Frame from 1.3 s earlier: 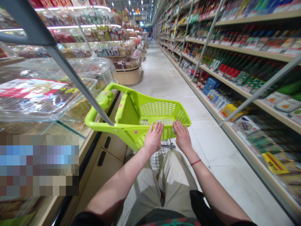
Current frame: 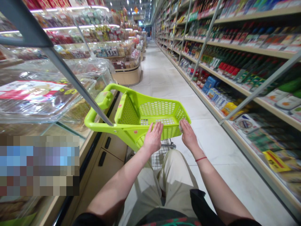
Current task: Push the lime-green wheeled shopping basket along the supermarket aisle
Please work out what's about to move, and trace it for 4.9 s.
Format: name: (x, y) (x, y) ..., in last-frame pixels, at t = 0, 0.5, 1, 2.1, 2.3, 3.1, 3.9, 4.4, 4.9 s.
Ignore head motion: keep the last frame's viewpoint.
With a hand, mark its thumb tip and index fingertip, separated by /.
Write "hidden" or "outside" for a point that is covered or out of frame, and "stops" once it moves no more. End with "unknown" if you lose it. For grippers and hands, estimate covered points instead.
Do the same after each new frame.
small white wipe: (181, 126) (178, 127) (178, 127) (180, 127) (179, 127) (176, 127) (166, 127) (164, 127) (154, 128)
right hand: (186, 132)/(180, 121) (181, 133)/(177, 120) (183, 133)/(177, 121) (184, 132)/(180, 121) (183, 132)/(180, 121) (179, 132)/(174, 121) (172, 132)/(164, 123) (169, 132)/(162, 123) (161, 134)/(152, 124)

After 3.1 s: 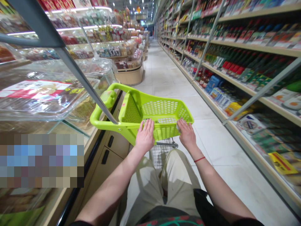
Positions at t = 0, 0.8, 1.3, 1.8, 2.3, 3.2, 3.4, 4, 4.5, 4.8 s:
small white wipe: (178, 126) (168, 126) (166, 126) (156, 127) (152, 128) (154, 127) (140, 127) (157, 127) (145, 122) (141, 124)
left hand: (152, 138)/(154, 121) (152, 138)/(153, 122) (143, 137)/(142, 121) (143, 138)/(142, 122) (143, 138)/(142, 122) (134, 138)/(130, 121) stops
right hand: (182, 132)/(176, 121) (174, 132)/(167, 122) (171, 132)/(165, 122) (164, 133)/(155, 123) (158, 134)/(150, 123) (160, 132)/(152, 122) (146, 133)/(138, 123) (163, 131)/(154, 122) (147, 124)/(144, 121) (140, 126)/(142, 124)

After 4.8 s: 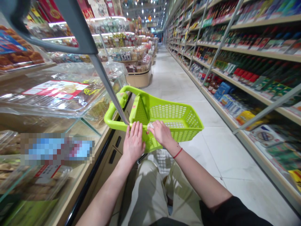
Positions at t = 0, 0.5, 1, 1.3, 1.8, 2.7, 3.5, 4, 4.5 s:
small white wipe: (150, 127) (146, 125) (151, 129) (150, 125) (144, 127) hidden (151, 125) (155, 127) (158, 128)
right hand: (149, 128)/(151, 127) (147, 123)/(146, 123) (151, 126)/(148, 124) (149, 121)/(148, 121) (142, 126)/(141, 124) (148, 132)/(142, 123) (156, 132)/(149, 123) (146, 130)/(140, 119) (161, 132)/(156, 123)

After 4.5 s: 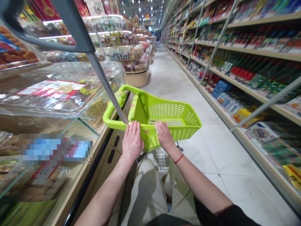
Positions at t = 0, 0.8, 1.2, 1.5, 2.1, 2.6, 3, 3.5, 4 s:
small white wipe: (157, 127) (161, 128) (151, 125) (155, 125) (151, 125) (165, 127) (153, 126) (172, 127) (158, 126)
left hand: (141, 138)/(139, 123) (141, 137)/(140, 123) (146, 135)/(148, 123) (146, 134)/(148, 122) (147, 134)/(148, 123) (146, 135)/(149, 123) (147, 136)/(149, 124) (146, 136)/(148, 124) (151, 134)/(155, 124)
right hand: (159, 131)/(154, 122) (165, 131)/(159, 122) (156, 130)/(150, 121) (159, 130)/(153, 122) (156, 130)/(149, 121) (169, 132)/(162, 122) (157, 132)/(151, 122) (176, 134)/(169, 123) (162, 131)/(156, 122)

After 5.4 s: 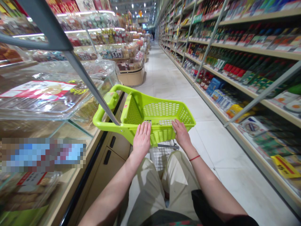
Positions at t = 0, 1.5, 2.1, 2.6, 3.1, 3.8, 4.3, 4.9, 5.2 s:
small white wipe: (173, 124) (174, 124) (181, 126) (171, 127) (161, 127) (169, 128) (146, 127) (156, 127) (154, 128)
left hand: (146, 136)/(150, 124) (147, 140)/(150, 125) (148, 141)/(150, 125) (147, 141)/(150, 125) (148, 141)/(151, 125) (144, 140)/(146, 124) (138, 139)/(137, 123) (136, 139)/(135, 123) (133, 139)/(131, 123)
right hand: (178, 131)/(171, 122) (180, 132)/(172, 122) (182, 132)/(178, 121) (176, 132)/(169, 123) (165, 133)/(159, 123) (174, 134)/(167, 124) (151, 134)/(144, 123) (161, 134)/(153, 124) (158, 134)/(151, 123)

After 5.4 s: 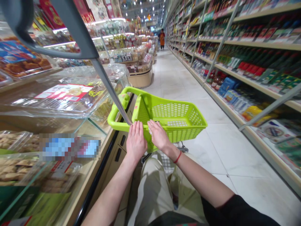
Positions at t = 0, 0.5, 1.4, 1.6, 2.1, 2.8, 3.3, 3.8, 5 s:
lime-green wheeled shopping basket: (160, 119) (160, 119) (161, 120) (161, 120) (162, 119) (166, 119) stops
small white wipe: (149, 127) (159, 127) (134, 123) (137, 126) (140, 125) (148, 124) (154, 124) (146, 125) (148, 125)
left hand: (144, 139)/(142, 123) (142, 140)/(142, 124) (128, 134)/(121, 120) (132, 134)/(129, 120) (132, 134)/(130, 120) (136, 135)/(137, 121) (135, 133)/(136, 121) (135, 130)/(130, 117) (141, 131)/(142, 120)
right hand: (155, 133)/(147, 122) (163, 132)/(156, 124) (139, 128)/(133, 118) (141, 129)/(134, 120) (143, 129)/(137, 119) (150, 128)/(144, 119) (158, 129)/(150, 121) (147, 125)/(142, 117) (154, 132)/(146, 122)

